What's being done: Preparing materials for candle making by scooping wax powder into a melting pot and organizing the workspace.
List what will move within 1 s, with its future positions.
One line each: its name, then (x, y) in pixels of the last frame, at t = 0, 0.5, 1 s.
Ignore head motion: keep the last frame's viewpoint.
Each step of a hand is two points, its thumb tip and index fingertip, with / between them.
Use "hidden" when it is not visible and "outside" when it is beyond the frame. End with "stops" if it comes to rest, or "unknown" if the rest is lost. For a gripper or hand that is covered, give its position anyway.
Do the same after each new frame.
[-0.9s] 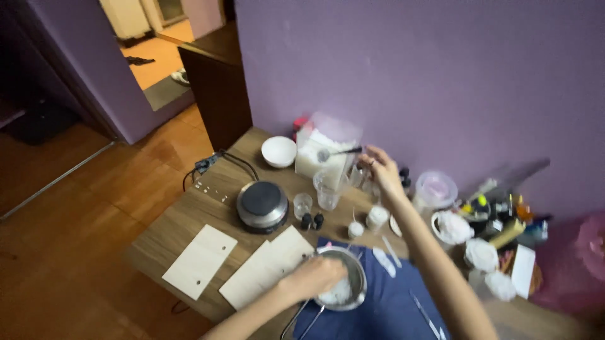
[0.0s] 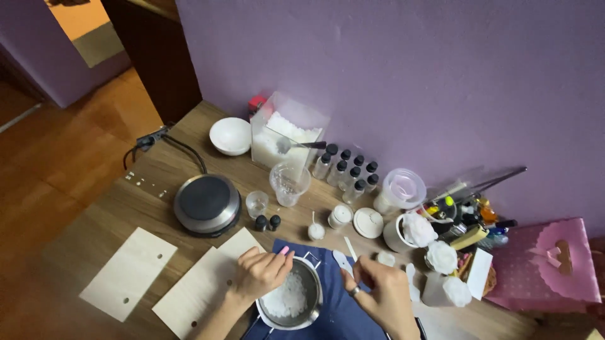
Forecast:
right hand: (343, 271)/(360, 284) (360, 278)/(380, 300) (359, 271)/(377, 294)

